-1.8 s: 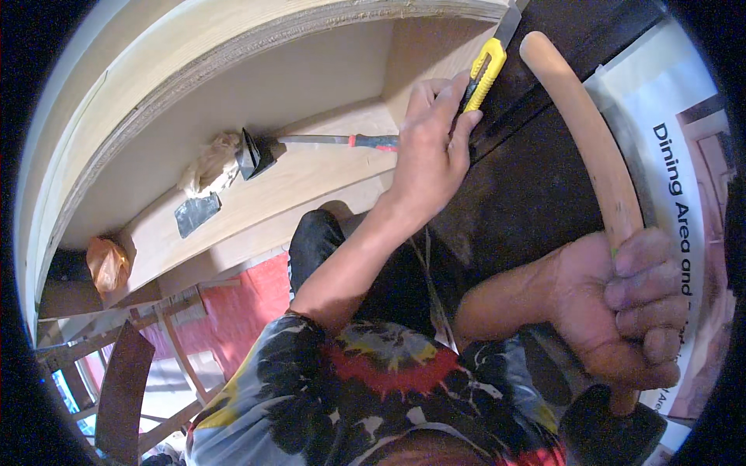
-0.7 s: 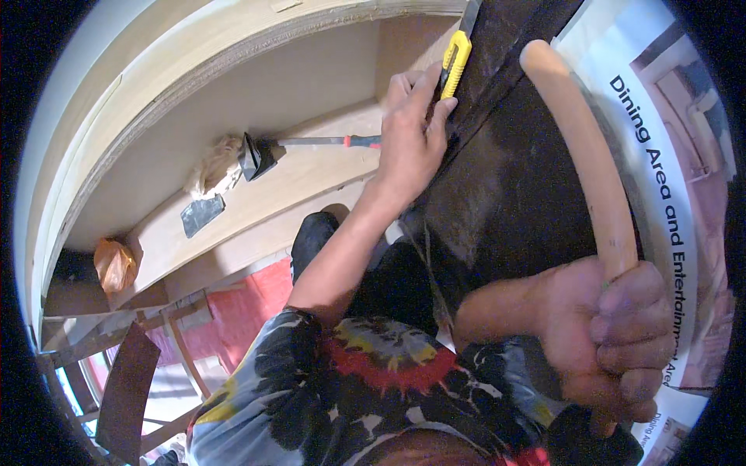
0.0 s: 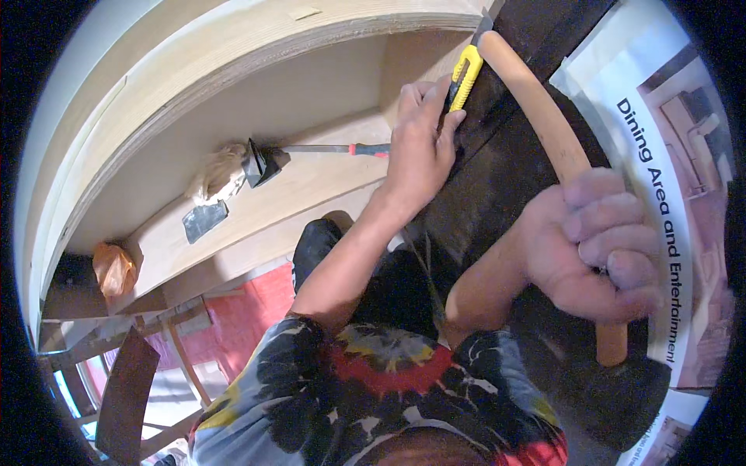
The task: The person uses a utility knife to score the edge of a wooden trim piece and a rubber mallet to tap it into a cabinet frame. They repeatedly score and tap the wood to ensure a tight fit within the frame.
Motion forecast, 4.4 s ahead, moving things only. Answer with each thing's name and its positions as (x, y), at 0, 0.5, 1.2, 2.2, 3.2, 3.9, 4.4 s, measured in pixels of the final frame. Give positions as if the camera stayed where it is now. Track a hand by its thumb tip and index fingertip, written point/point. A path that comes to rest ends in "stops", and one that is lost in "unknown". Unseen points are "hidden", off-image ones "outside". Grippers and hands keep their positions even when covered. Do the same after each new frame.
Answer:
yellow utility knife: (464, 78) (461, 80) (502, 117) (277, 214) (350, 185) (419, 84) (419, 85)
black rubber mallet with wooden handle: (577, 177) (602, 224) (552, 332) (388, 273) (325, 177) stops
left hand: (455, 115)/(449, 76) (455, 115)/(447, 81) (519, 137)/(502, 112) (307, 251)/(283, 206) (351, 229)/(346, 192) (237, 43)/(238, 19) (264, 41)/(250, 34)
right hand: (646, 327)/(601, 275) (632, 386)/(615, 347) (571, 415)/(551, 395) (389, 285)/(394, 279) (347, 200)/(337, 189) (399, 86)/(398, 97) (401, 88)/(400, 90)

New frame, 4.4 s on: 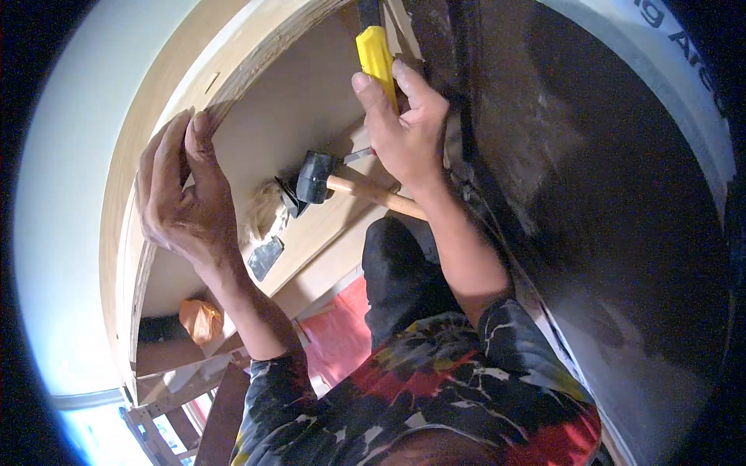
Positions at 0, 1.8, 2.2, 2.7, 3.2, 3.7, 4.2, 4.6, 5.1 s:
yellow utility knife: (377, 65) (351, 70) (365, 59) (355, 50) (358, 51) (350, 46) (374, 82) (379, 129) (378, 149)
left hand: (200, 118)/(188, 118) (203, 119)/(186, 119) (203, 116)/(186, 118) (203, 118)/(187, 118) (202, 119)/(186, 119) (208, 117)/(186, 118) (211, 118)/(189, 118) stops
right hand: (356, 80)/(364, 80) (335, 71)/(339, 88) (338, 69)/(350, 84) (328, 68)/(341, 82) (331, 65)/(342, 78) (321, 56)/(337, 73) (355, 93)/(365, 85) (390, 115)/(358, 106) (368, 173)/(367, 126)

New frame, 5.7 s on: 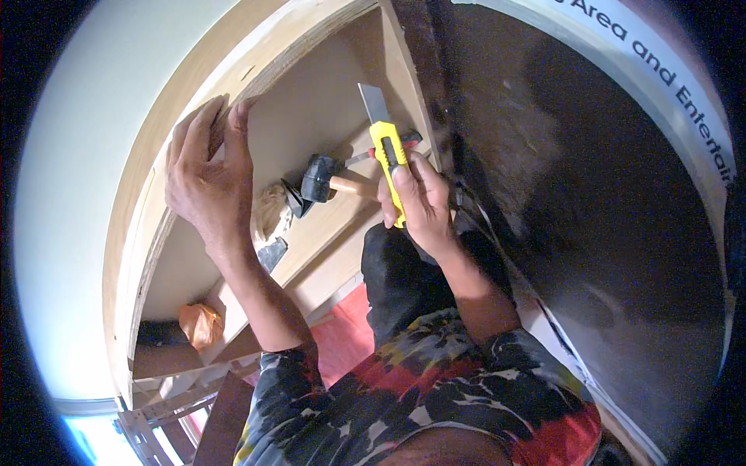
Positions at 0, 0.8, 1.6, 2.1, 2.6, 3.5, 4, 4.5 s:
yellow utility knife: (390, 158) (387, 66) (361, 56) (382, 150) (425, 242) (484, 263) (487, 264) (476, 264)
left hand: (242, 106)/(220, 104) (237, 105)/(213, 103) (254, 85)/(233, 78) (364, 19)/outside (336, 46)/outside (406, 12)/(372, 3) (438, 279)/(437, 269) (464, 302)/(464, 292)
right hand: (399, 170)/(379, 164) (370, 88)/(394, 52) (345, 76)/(373, 45) (371, 169)/(389, 138) (423, 257)/(429, 236) (482, 277)/(484, 263) (491, 272)/(485, 264) (478, 273)/(472, 276)

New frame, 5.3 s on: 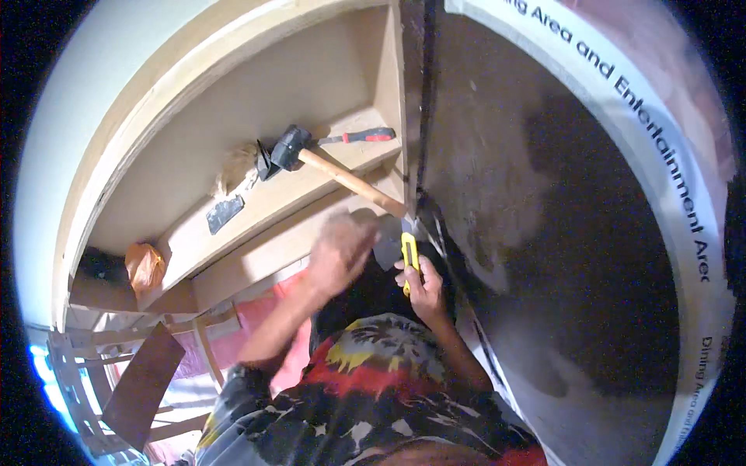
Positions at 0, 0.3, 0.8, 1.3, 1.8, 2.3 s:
yellow utility knife: (409, 255) (417, 239) (411, 223) (423, 240) (399, 223) (442, 233)
left hand: (372, 244)/(374, 227) (374, 15)/outside (392, 1)/outside outside (320, 190)/(321, 187) (321, 199)/(315, 184)
right hand: (410, 268)/(404, 262) (417, 251)/(411, 248) (409, 236)/(405, 236) (419, 251)/(414, 252) (400, 230)/(399, 227) (424, 230)/(432, 230)

